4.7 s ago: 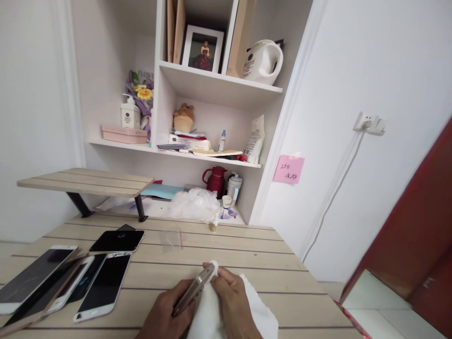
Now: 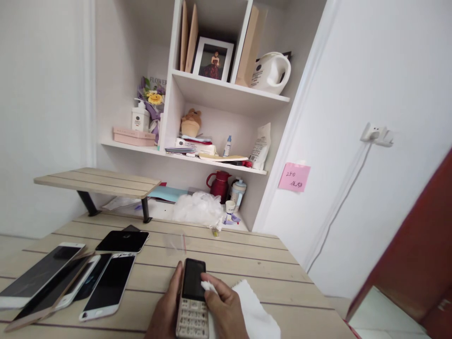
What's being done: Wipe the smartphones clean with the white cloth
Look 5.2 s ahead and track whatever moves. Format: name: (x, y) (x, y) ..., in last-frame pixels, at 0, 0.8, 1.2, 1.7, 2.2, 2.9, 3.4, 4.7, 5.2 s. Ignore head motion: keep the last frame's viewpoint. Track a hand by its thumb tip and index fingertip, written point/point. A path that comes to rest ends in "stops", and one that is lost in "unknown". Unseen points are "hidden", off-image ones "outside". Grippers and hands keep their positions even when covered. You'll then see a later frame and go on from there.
silver keypad phone: hidden (188, 294) (181, 287) (183, 293) (186, 294) (187, 308) (191, 301) (186, 311) (188, 307)
white cloth: (250, 313) (248, 310) (246, 309) (242, 309) (243, 315) (248, 317) hidden (252, 317) (256, 318)
right hand: (206, 287)/(199, 277) (200, 295)/(210, 268) (199, 298)/(192, 295) (217, 276)/(215, 274) (184, 328)/(175, 319) (200, 309)/(190, 294) unknown

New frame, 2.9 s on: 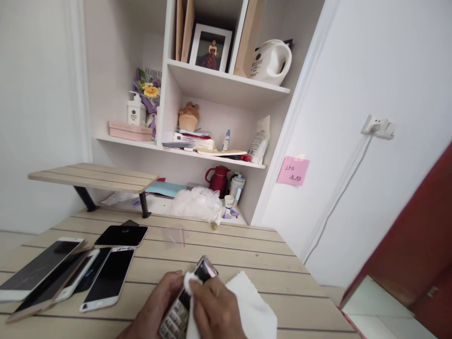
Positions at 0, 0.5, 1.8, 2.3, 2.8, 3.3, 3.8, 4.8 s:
silver keypad phone: (185, 299) (188, 292) (183, 302) (185, 298) (184, 295) (183, 293) (180, 290) (181, 288)
white cloth: (245, 306) hidden (248, 307) (253, 307) (254, 306) (252, 304) (250, 304) (238, 307)
left hand: (189, 273)/(188, 289) (188, 273)/(189, 290) (190, 273)/(191, 285) (189, 289)/(189, 281) unknown

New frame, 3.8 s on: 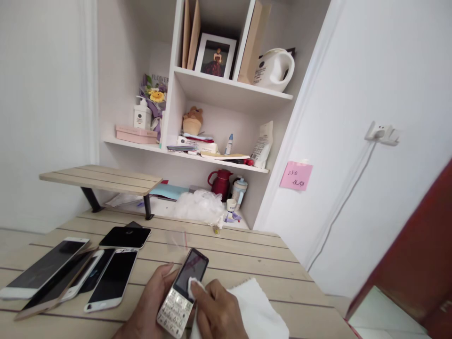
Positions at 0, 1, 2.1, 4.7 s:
white cloth: (253, 310) (241, 312) (243, 312) (237, 311)
right hand: (202, 304)/(191, 284) (188, 324)/(180, 317) (195, 312)/(189, 307) (188, 323)/(180, 326)

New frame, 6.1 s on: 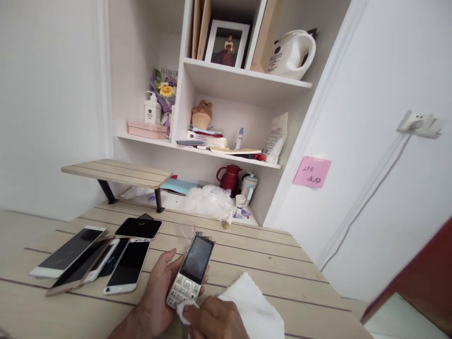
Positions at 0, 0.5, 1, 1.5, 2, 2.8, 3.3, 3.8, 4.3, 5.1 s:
silver keypad phone: (191, 275) (191, 276) (195, 280) (199, 285) (204, 284) (211, 282) (211, 279) (210, 280) (210, 279) (208, 283)
white cloth: (249, 306) (251, 306) (250, 307) (255, 306) (268, 309) stops
left hand: (183, 253)/(202, 259) (182, 252)/(203, 259) (189, 257)/(203, 268) (198, 265)/(198, 282) unknown
right hand: (194, 319)/(185, 319) (201, 315)/(188, 307) (190, 318)/(184, 317) (201, 304)/(192, 293) (220, 285)/(212, 266) (233, 277)/(224, 261) (235, 273)/(225, 260) (230, 276)/(222, 259) (229, 279)/(221, 260) (230, 286)/(222, 265)

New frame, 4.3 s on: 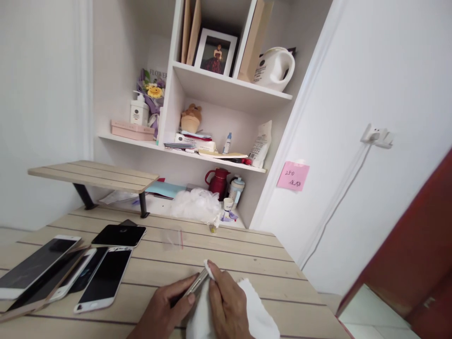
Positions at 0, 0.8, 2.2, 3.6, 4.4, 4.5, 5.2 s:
silver keypad phone: (194, 287) (191, 291) (195, 288) (184, 298) (189, 293) (185, 297) (183, 296)
white cloth: (251, 312) (253, 314) (252, 312) (243, 309) (240, 307) (243, 306) (244, 308)
left hand: (197, 294)/(203, 272) (196, 297)/(202, 273) (197, 297)/(200, 272) (185, 291)/(191, 282) (185, 282)/(191, 274) (184, 281)/(190, 273) (184, 288)/(184, 278)
right hand: (213, 286)/(206, 266) (214, 293)/(206, 272) (214, 274)/(205, 268) (199, 303)/(189, 280) (190, 309)/(177, 299) (195, 304)/(183, 290) (198, 301)/(192, 275)

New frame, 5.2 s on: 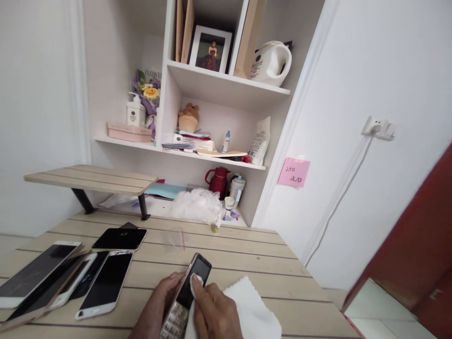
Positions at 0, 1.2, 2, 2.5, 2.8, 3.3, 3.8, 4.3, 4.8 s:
white cloth: (248, 309) (250, 310) (249, 309) (241, 311) (249, 312) (254, 313) (254, 311) (248, 309) (258, 313)
left hand: (186, 290)/(186, 280) (180, 279)/(182, 277) (179, 269)/(191, 276) (180, 267)/(190, 275) (186, 273)/(196, 278) (186, 274)/(199, 282) (183, 271)/(195, 291) (186, 276)/(190, 283) (190, 281)/(197, 284)
right hand: (202, 303)/(194, 276) (200, 305)/(189, 291) (194, 309)/(184, 298) (177, 329)/(173, 334) (196, 305)/(186, 290) (205, 292)/(195, 279) (203, 296)/(194, 283) (194, 315)/(184, 312) (216, 280)/(209, 266)

